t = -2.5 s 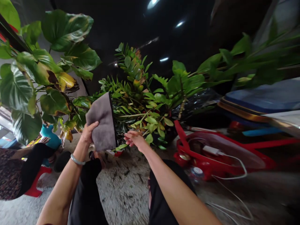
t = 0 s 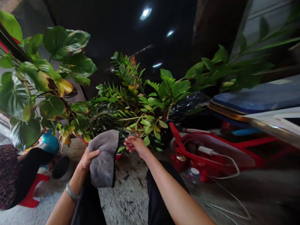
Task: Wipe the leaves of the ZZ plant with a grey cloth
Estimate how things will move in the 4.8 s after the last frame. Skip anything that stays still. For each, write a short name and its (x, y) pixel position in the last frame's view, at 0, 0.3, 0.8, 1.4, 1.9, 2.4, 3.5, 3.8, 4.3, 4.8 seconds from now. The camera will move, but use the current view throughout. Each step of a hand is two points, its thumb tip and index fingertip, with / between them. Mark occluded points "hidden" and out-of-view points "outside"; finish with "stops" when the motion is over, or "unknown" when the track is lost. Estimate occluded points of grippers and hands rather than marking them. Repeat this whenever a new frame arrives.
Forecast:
grey cloth: (104, 158) (99, 127) (98, 120) (96, 125) (95, 130) (97, 147) (89, 132) (88, 129) (84, 126) (92, 128)
left hand: (100, 149)/(100, 144) (97, 126)/(96, 125) (96, 123)/(94, 120) (95, 124)/(94, 122) (94, 127)/(93, 124) (94, 140)/(93, 135) unknown

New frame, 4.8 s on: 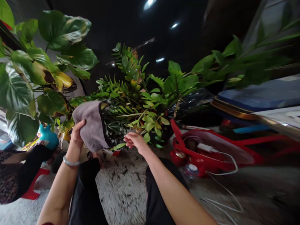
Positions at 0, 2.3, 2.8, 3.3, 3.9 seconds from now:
grey cloth: (92, 125) hidden (104, 161) (108, 149) (113, 134)

